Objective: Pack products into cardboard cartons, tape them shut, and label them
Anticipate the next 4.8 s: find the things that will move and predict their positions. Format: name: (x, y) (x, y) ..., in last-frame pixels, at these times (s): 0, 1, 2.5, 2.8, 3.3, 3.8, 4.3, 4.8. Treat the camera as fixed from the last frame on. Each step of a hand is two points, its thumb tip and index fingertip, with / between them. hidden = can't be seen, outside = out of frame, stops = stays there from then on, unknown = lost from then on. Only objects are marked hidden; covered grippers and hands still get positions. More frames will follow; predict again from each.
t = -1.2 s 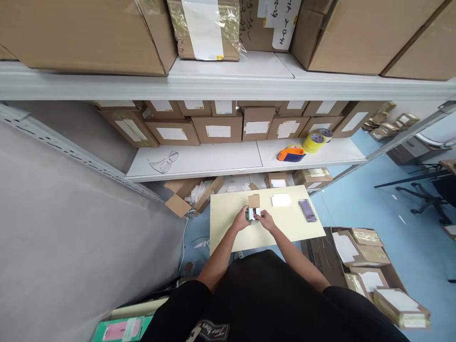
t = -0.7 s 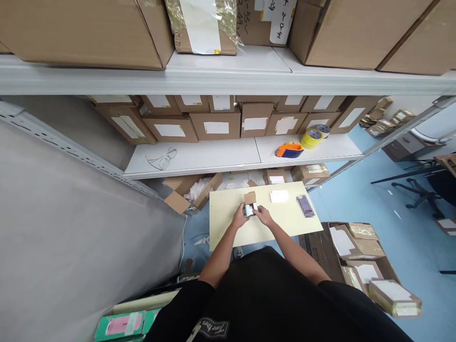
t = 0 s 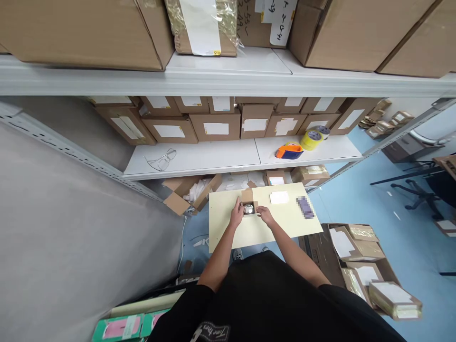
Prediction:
green and white product box: (249, 207) (250, 208) (227, 201) (233, 198) (243, 194) (247, 194) stops
mint green tumbler: (249, 209) (255, 204) (264, 202) (260, 203) (263, 206) (257, 203) (253, 193) (272, 191)
left hand: (243, 206)/(239, 197) (251, 217)/(250, 202) (229, 209)/(225, 196) unknown
right hand: (256, 208)/(256, 211) (257, 204)/(261, 198) (264, 203)/(271, 197) (260, 205)/(266, 199) (263, 206)/(270, 200) (256, 202)/(262, 198) (253, 211)/(257, 188) (274, 208)/(280, 181)

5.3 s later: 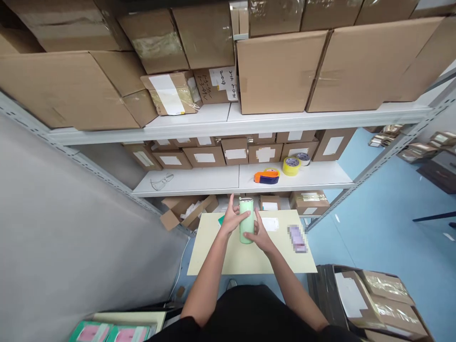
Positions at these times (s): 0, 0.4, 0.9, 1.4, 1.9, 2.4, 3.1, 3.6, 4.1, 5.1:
green and white product box: (222, 220) (222, 220) (222, 220) (222, 220) (222, 220) (232, 213) (229, 226) (225, 227) (219, 228) (220, 227)
mint green tumbler: (247, 220) (246, 223) (232, 218) (216, 216) (218, 226) (240, 229) (241, 230) (230, 221) (223, 223) (217, 225)
left hand: (249, 211)/(231, 195) (248, 214)/(233, 199) (232, 213)/(221, 198) (217, 211)/(213, 196) (219, 224)/(223, 205) (227, 227)/(228, 216) (222, 239)/(224, 226) (226, 240)/(223, 221) (218, 234)/(222, 227) (219, 238)/(221, 238)
right hand: (243, 235)/(256, 208) (245, 237)/(255, 210) (229, 233)/(243, 206) (218, 220)/(231, 202) (217, 212)/(222, 205) (241, 227)/(244, 220) (241, 230)/(246, 223) (233, 221)/(240, 215) (225, 222)/(233, 215) (218, 226)/(223, 218)

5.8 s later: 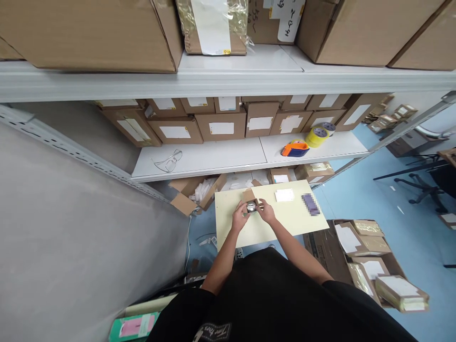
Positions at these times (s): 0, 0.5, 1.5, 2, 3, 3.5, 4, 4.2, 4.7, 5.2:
green and white product box: (251, 206) (249, 206) (251, 208) (251, 206) (230, 203) stops
orange and blue tape dispenser: (295, 149) (295, 149) (295, 149) (295, 149) (295, 149) (295, 149) (294, 154) (295, 170) (294, 209) (296, 217)
left hand: (249, 212)/(245, 205) (251, 207)/(247, 198) (251, 210)/(250, 205) (250, 210)/(244, 201) (239, 201)/(230, 191) (270, 203)/(269, 194) (268, 226)/(261, 218) (268, 224)/(264, 216) (280, 225)/(276, 218) (274, 241)/(269, 236)
right hand: (257, 207)/(257, 201) (256, 213)/(254, 206) (257, 210)/(256, 207) (254, 209)/(254, 206) (263, 205)/(263, 194) (301, 158)/(300, 144) (296, 161)/(295, 158) (298, 178)/(297, 177) (299, 216)/(296, 212) unknown

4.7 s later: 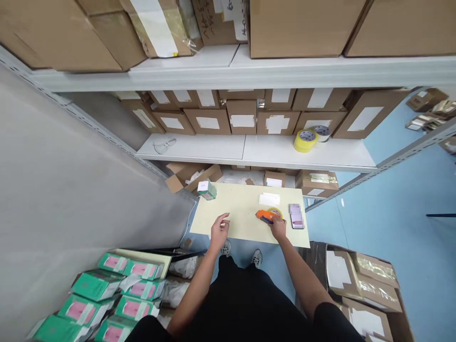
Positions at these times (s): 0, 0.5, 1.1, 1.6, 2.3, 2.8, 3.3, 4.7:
orange and blue tape dispenser: (269, 216) (271, 221) (272, 227) stops
left hand: (228, 221)/(229, 214) (217, 234)/(218, 229) (131, 317)/(137, 301) outside outside unknown

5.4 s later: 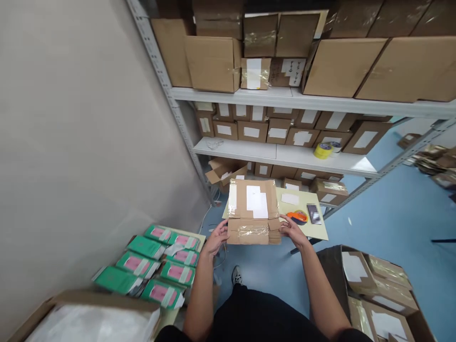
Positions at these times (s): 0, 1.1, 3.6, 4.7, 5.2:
small brown cardboard carton: (253, 212) (262, 202) (261, 198) (256, 200) (257, 201)
left hand: (231, 234)/(230, 219) (266, 205)/(259, 198) (250, 199)/(245, 187) (255, 197)/(255, 188) (257, 202)/(255, 194)
right hand: (280, 229)/(277, 215) (266, 219)/(265, 208) (266, 204)/(271, 196) (260, 209)/(264, 198) (257, 210)/(261, 202)

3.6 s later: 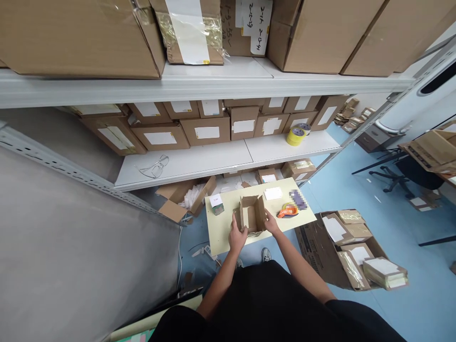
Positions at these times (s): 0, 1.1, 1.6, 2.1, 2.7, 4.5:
orange and blue tape dispenser: (288, 211) (288, 211) (288, 211) (288, 211) (285, 210) (277, 209)
small brown cardboard carton: (252, 215) (248, 219) (249, 217) (253, 215) (258, 213) (279, 221)
left hand: (244, 227)/(232, 214) (248, 218)/(241, 206) (250, 222)/(243, 212) (259, 219)/(247, 208) (262, 218)/(248, 211) (273, 202)/(272, 207)
right hand: (263, 221)/(262, 207) (257, 230)/(256, 213) (254, 231)/(252, 217) (275, 216)/(275, 206) (290, 218)/(284, 208) (284, 217)/(283, 213)

